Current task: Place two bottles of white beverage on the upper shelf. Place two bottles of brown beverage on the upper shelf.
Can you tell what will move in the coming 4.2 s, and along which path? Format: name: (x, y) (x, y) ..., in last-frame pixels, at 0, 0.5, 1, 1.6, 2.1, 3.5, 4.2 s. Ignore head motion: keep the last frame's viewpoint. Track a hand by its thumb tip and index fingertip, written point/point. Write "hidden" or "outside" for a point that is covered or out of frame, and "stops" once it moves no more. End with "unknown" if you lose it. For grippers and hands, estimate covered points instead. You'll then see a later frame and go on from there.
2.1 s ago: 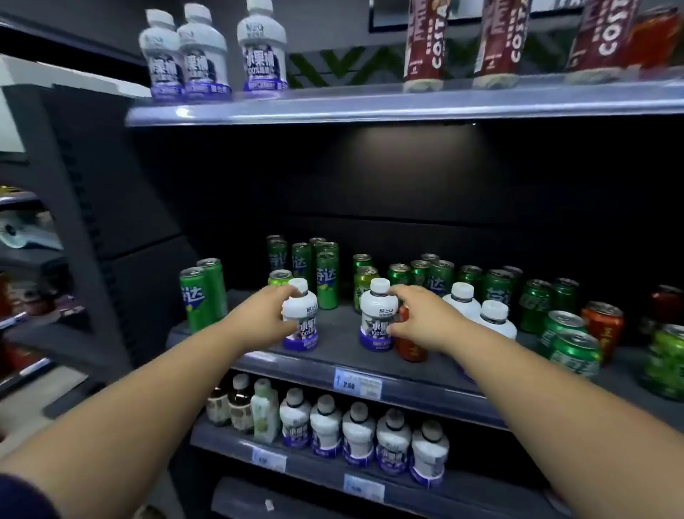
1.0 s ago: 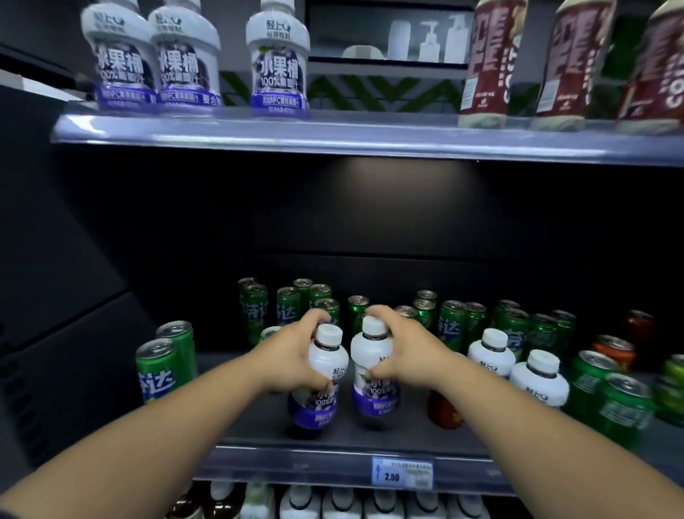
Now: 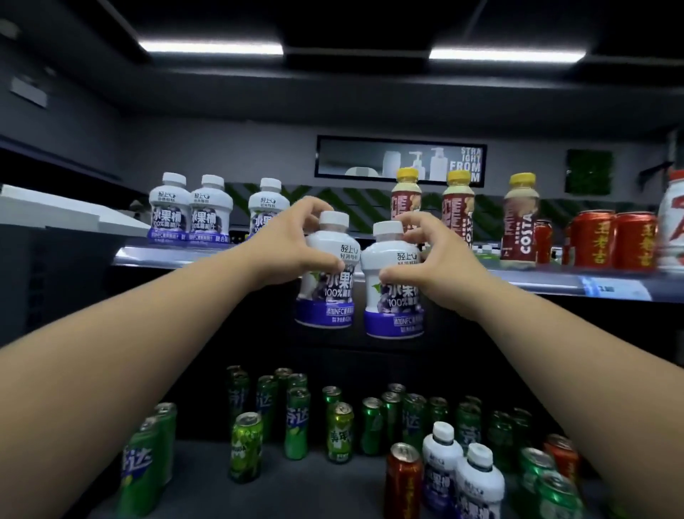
white juice bottle with purple label: (329, 271) (313, 199) (314, 213) (314, 215) (313, 218) stops
white juice bottle with purple label: (392, 280) (363, 205) (356, 220) stops
brown Costa coffee bottle: (406, 203) (406, 203) (406, 203) (406, 203) (406, 203) (408, 217) (417, 219)
left hand: (343, 266)/(334, 217) (322, 197)/(318, 158) (320, 209)/(316, 173) (336, 209)/(319, 179) (330, 204)/(322, 171) (415, 231)/(413, 191) (441, 239)/(417, 205)
right hand: (380, 272)/(392, 217) (347, 198)/(369, 154) (341, 214)/(362, 175) (340, 223)/(362, 188) (338, 228)/(362, 191) (447, 236)/(468, 199) (443, 239)/(472, 199)

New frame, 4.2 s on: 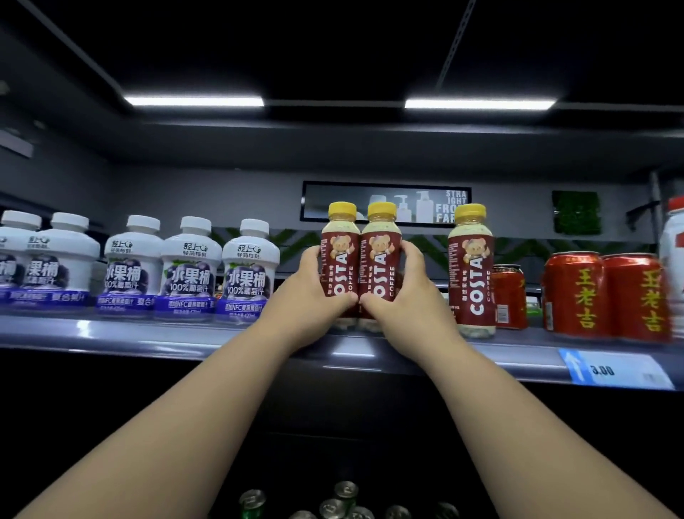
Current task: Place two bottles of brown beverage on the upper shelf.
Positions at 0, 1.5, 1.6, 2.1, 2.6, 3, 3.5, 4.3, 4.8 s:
brown Costa coffee bottle: (340, 263) hidden hidden outside outside outside outside outside outside
brown Costa coffee bottle: (379, 263) outside outside outside outside outside outside stops
left hand: (358, 292)/(329, 246) outside outside outside outside outside outside outside outside
right hand: (361, 292)/(401, 237) outside outside outside outside outside outside outside outside

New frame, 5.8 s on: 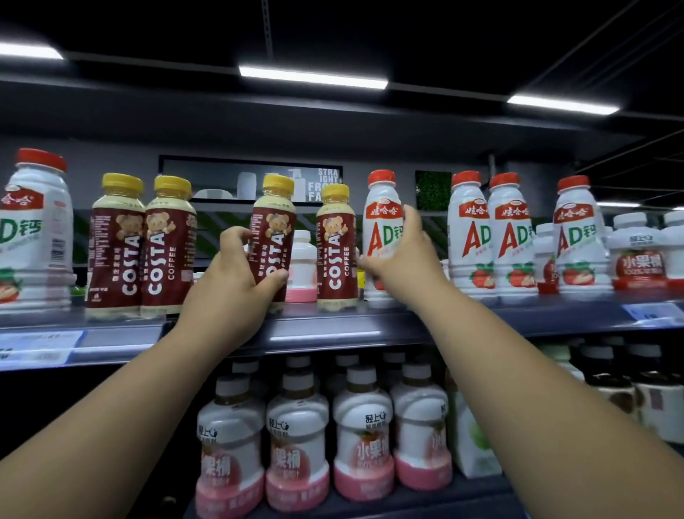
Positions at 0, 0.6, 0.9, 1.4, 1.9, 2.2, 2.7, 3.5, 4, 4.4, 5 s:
brown Costa coffee bottle: (271, 243) (260, 243) (256, 242) (235, 241) (211, 243) (209, 244) (212, 247) (211, 245) (211, 245) (217, 247) (229, 246)
brown Costa coffee bottle: (336, 247) (336, 247) (336, 247) (277, 243) (252, 244) (252, 245) (254, 246) (264, 245) (253, 244) stops
white AD milk bottle with red cap: (383, 238) (411, 235) stops
left hand: (283, 268)/(248, 231) (276, 266)/(236, 232) (276, 268)/(228, 229) (249, 275)/(212, 230) (213, 289)/(184, 255) (210, 286)/(182, 241) (206, 277)/(179, 239) (199, 302)/(195, 269) (171, 276)/(153, 243) (171, 288)/(147, 266) (171, 290)/(144, 252)
right hand: (356, 261)/(403, 204) (392, 274)/(429, 236) (331, 280)/(359, 229) (259, 286)/(289, 248) (239, 287)/(268, 251) (242, 286)/(273, 240) (238, 284)/(272, 257) (247, 280)/(287, 259) (227, 281)/(262, 251) (189, 275)/(245, 262) (198, 275)/(250, 275)

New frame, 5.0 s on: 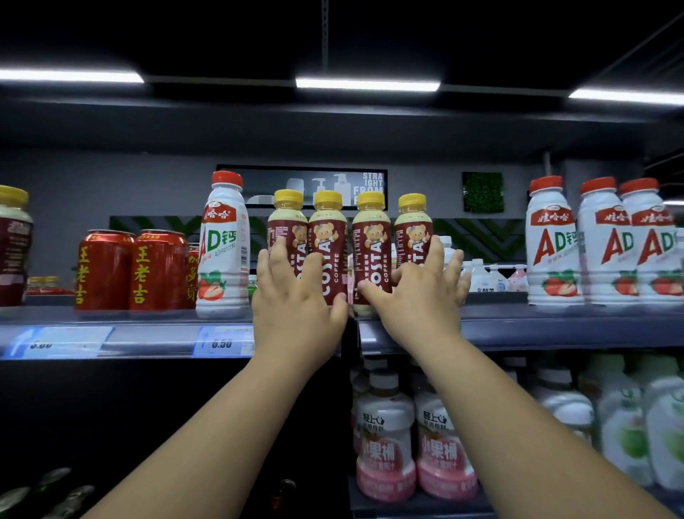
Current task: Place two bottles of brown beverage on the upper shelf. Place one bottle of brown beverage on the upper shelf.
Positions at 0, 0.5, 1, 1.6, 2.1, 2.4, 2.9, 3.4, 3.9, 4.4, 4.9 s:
brown Costa coffee bottle: (11, 248) (11, 248) (11, 248) (11, 248) (11, 248) (11, 248) (16, 246) (19, 195) (293, 200) (442, 223) (446, 243)
left hand: (342, 293)/(316, 259) (353, 299)/(347, 268) (356, 306)/(352, 289) (295, 358)/(290, 339) (28, 466)/(44, 424) outside outside outside (273, 277)/(260, 204) (372, 287)/(359, 238) (381, 303)/(372, 265)
right hand: (360, 280)/(393, 280) (402, 283)/(434, 246) (393, 284)/(424, 248) (341, 364)/(337, 325) (87, 481)/(95, 426) outside outside/(14, 245) outside (251, 256)/(270, 208) (427, 262)/(451, 216) (427, 271)/(451, 252)

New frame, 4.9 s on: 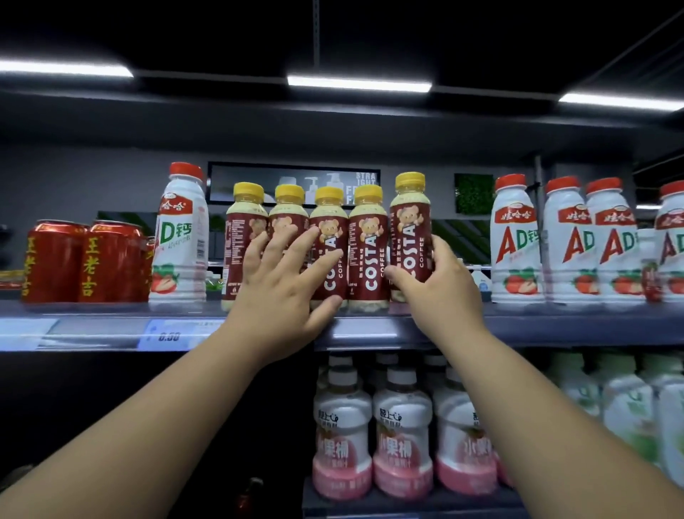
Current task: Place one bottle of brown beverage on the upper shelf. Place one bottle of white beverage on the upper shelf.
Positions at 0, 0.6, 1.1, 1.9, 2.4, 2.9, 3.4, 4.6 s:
brown Costa coffee bottle: (410, 238) (408, 247) (407, 247) (395, 244) (401, 248) stops
white AD milk bottle with red cap: (180, 234) (180, 234) (180, 234) (180, 234) (177, 231) (209, 135) (458, 203) (467, 237)
left hand: (336, 297)/(332, 258) (378, 319)/(371, 280) (375, 316)/(370, 283) (282, 304)/(273, 266) (204, 274)/(160, 213) (230, 222)/(166, 117) (435, 282)/(426, 190) (476, 279)/(469, 256)
right hand: (387, 266)/(413, 247) (390, 271)/(418, 259) (391, 272)/(416, 259) (373, 271)/(413, 235) (188, 268)/(212, 234) (205, 216)/(206, 191) (433, 260)/(448, 235) (506, 286)/(510, 261)

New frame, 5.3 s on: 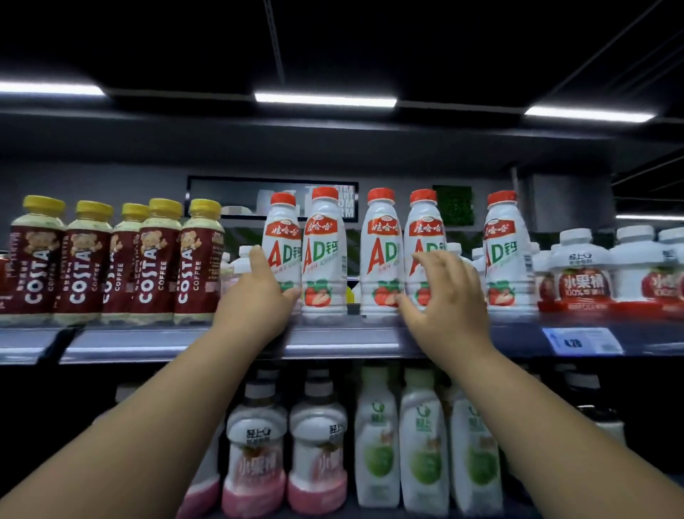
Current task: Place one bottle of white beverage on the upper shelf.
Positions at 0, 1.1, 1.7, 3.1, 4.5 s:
brown Costa coffee bottle: (200, 261) (200, 261) (200, 261) (200, 261) (215, 257)
white AD milk bottle with red cap: (508, 254) (508, 254) (508, 254) (469, 254) (402, 252)
left hand: (299, 286)/(259, 250) (308, 287)/(278, 255) (315, 290)/(267, 246) (313, 290)/(264, 247) (177, 291)/(142, 257)
right hand: (398, 296)/(417, 257) (412, 291)/(447, 244) (413, 293)/(447, 252) (451, 289)/(494, 250) (197, 289)/(232, 240)

